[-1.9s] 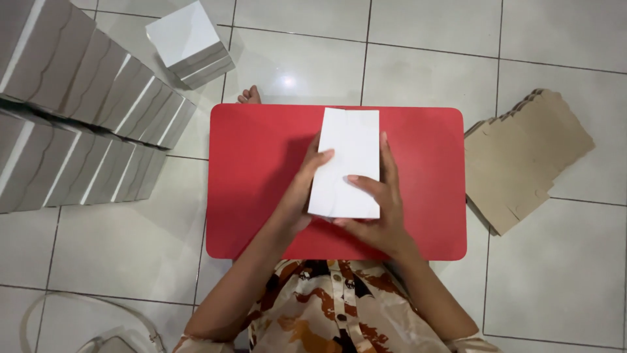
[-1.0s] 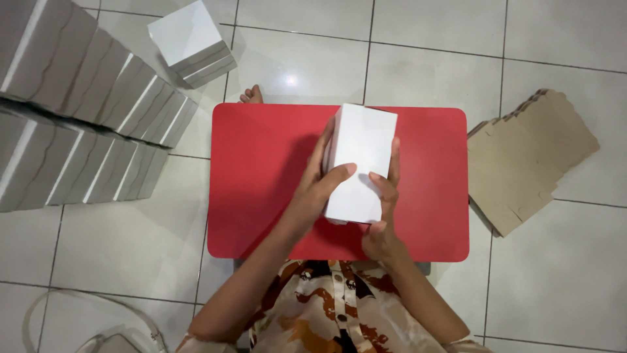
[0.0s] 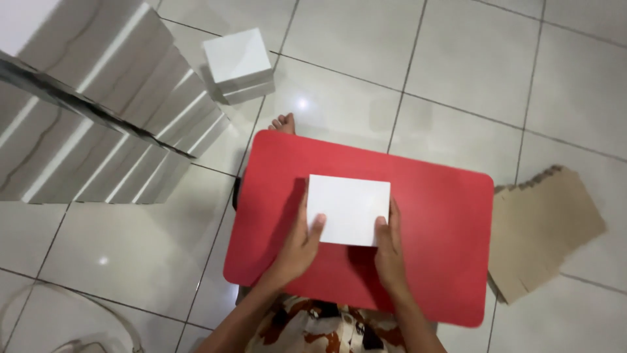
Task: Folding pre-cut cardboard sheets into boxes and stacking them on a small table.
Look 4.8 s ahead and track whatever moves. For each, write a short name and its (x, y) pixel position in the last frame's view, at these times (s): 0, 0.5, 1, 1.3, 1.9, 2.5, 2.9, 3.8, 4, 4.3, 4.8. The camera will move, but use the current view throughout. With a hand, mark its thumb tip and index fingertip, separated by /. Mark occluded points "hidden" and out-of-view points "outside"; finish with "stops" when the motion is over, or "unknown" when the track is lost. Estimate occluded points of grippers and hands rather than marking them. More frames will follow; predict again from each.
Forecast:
white folded box: (348, 210) (263, 33) (245, 9) (289, 22) outside stops
brown and white pre-cut cardboard sheet: (541, 231) (541, 231) (541, 231) (541, 231) (541, 231) (541, 231) (502, 169) (512, 92) (370, 84) (308, 131) (302, 135)
left hand: (327, 219)/(313, 187) (265, 60)/(225, 34) (254, 38)/(216, 16) (294, 55)/(262, 29) (361, 101)/(334, 60) (464, 179)/(477, 157) (431, 190)/(456, 186) (510, 101)/(546, 96) (336, 141)/(360, 132) (287, 206)/(294, 197) (295, 185)/(293, 158)
right hand: (378, 222)/(390, 195) (304, 41)/(312, 26) (280, 11)/(280, 1) (323, 35)/(324, 26) (399, 84)/(415, 71) (464, 223)/(487, 203) (461, 219)/(470, 198) (560, 187)/(553, 141) (399, 173)/(384, 150) (336, 222)/(324, 200) (305, 183)/(309, 159)

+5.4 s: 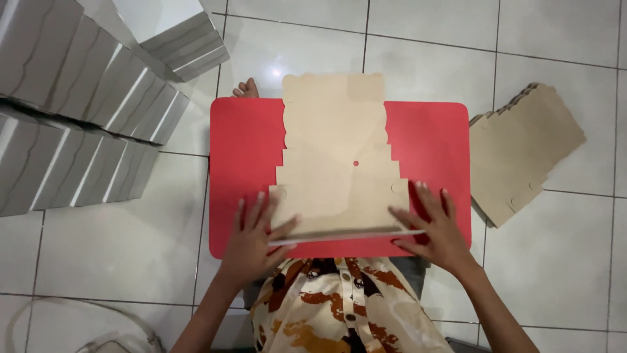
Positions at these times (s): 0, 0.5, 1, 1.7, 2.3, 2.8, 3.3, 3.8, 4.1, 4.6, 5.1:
brown and white pre-cut cardboard sheet: (336, 163) (359, 223) (324, 178) (316, 172) (319, 183) (333, 189) (403, 218) (385, 300) (382, 267) (362, 228) (344, 223)
left hand: (298, 248)/(299, 219) (294, 211)/(288, 202) (338, 199)/(330, 168) (308, 188)/(298, 158) (321, 185)/(321, 149) (307, 154)/(306, 139) (324, 136)/(336, 131) (398, 220)/(384, 189) (391, 202)/(377, 198) (374, 187)/(373, 184) (373, 192)/(377, 186)
right hand: (392, 243)/(391, 208) (415, 209)/(430, 190) (337, 199)/(331, 173) (366, 178)/(365, 150) (324, 175)/(319, 148) (366, 167)/(361, 141) (425, 166)/(427, 161) (424, 182)/(404, 186) (401, 177)/(409, 189) (388, 192)/(398, 195) (379, 189)/(386, 194)

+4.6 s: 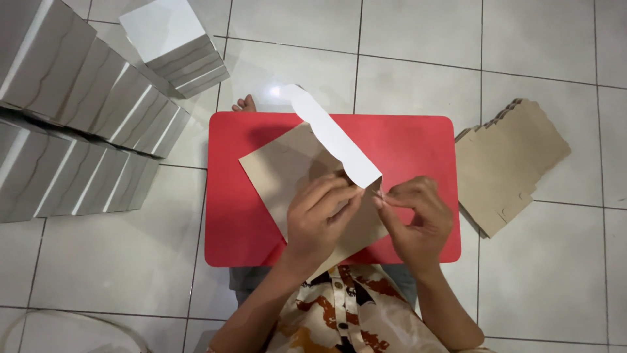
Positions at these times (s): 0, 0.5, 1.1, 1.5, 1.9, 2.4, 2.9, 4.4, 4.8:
brown and white pre-cut cardboard sheet: (313, 178) (310, 178) (307, 164) (310, 169) (307, 165) (309, 152) (378, 149) (355, 170) (346, 167)
left hand: (361, 191)/(360, 187) (361, 196)/(363, 189) (363, 208)/(369, 189) (353, 187)/(352, 175) (334, 180)/(336, 161) (353, 220)/(347, 219) (343, 265)/(351, 244) (363, 248)/(362, 224) (356, 231)/(363, 212)
right hand: (375, 197)/(384, 199) (367, 194)/(373, 197) (360, 195)/(372, 196) (338, 209)/(383, 172) (355, 205)/(372, 184) (394, 216)/(404, 183) (393, 242)/(407, 225) (377, 234)/(378, 231) (372, 228)/(372, 224)

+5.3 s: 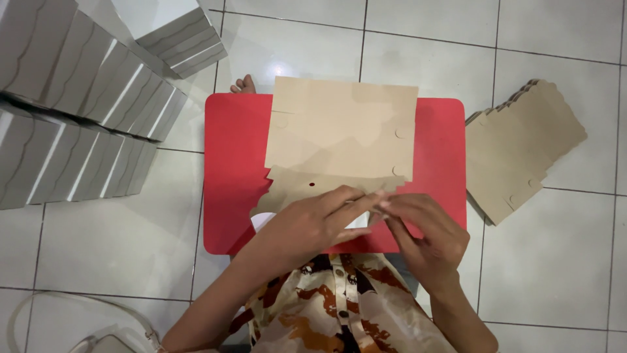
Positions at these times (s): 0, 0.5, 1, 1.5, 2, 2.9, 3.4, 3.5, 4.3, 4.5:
brown and white pre-cut cardboard sheet: (338, 157) (335, 155) (334, 152) (342, 154) (336, 160) (319, 148) (319, 149) (317, 150) stops
left hand: (366, 228)/(381, 195) (367, 222)/(380, 186) (358, 220)/(374, 171) (354, 225)/(379, 175) (350, 229)/(353, 195) (349, 229)/(343, 194) (349, 202)/(353, 187) (348, 202)/(351, 187) (349, 197)/(363, 176) (349, 192)/(365, 176)
right hand: (381, 209)/(383, 206) (378, 196)/(381, 198) (385, 196)/(384, 199) (378, 197)/(374, 197) (377, 213)/(398, 188) (412, 150)/(438, 131) (407, 126)/(425, 118) (406, 125)/(430, 113) (402, 101)/(395, 93) (407, 98)/(398, 89)

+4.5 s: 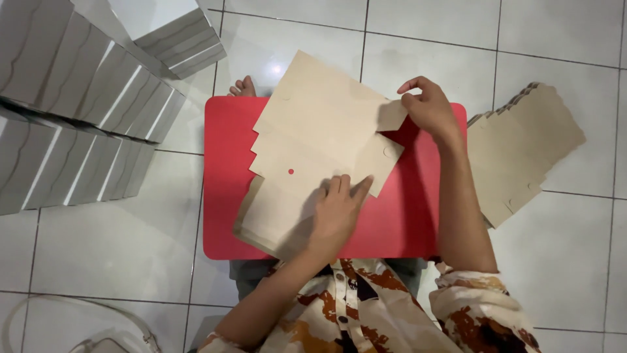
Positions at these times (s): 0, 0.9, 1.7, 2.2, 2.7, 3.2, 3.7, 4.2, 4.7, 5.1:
brown and white pre-cut cardboard sheet: (316, 157) (306, 156) (302, 161) (296, 152) (288, 153) (276, 153) (268, 152) (269, 152) (259, 152) (250, 154)
left hand: (352, 196)/(368, 180) (344, 187)/(352, 171) (346, 208)/(347, 183) (337, 175)/(340, 167) (328, 179)/(332, 171) (316, 177)/(321, 169) (326, 186)/(315, 179) (318, 191)/(311, 187) (298, 181)/(293, 174) (294, 188)/(295, 183)
right hand: (410, 101)/(401, 93) (359, 169)/(377, 158) (352, 189)/(358, 185) (335, 201)/(346, 189) (370, 184)/(376, 184) (338, 193)/(344, 183) (350, 181)/(350, 183) (336, 187)/(339, 187) (320, 188)/(326, 190) (308, 190)/(314, 192)

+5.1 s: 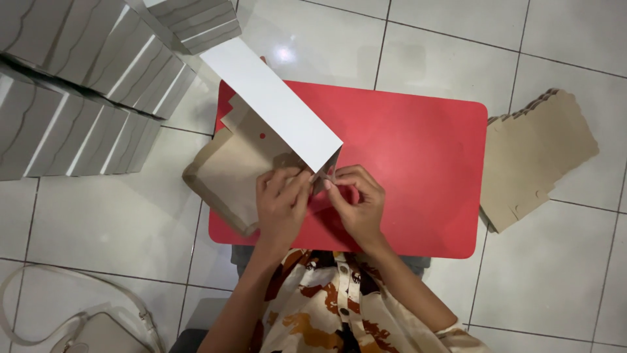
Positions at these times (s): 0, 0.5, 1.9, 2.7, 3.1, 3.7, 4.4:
brown and white pre-cut cardboard sheet: (266, 138) (268, 135) (287, 110) (267, 139) (266, 134) (274, 122) (278, 115)
left hand: (308, 177)/(310, 173) (306, 175)/(311, 170) (307, 181)/(307, 155) (318, 167)/(308, 163) (315, 158)/(310, 159) (319, 153)/(316, 153) (324, 163)/(317, 143)
right hand: (324, 181)/(330, 183) (321, 178)/(327, 182) (359, 135)/(377, 131) (330, 166)/(332, 159) (332, 158)/(332, 153) (324, 157)/(327, 152) (365, 142)/(345, 143)

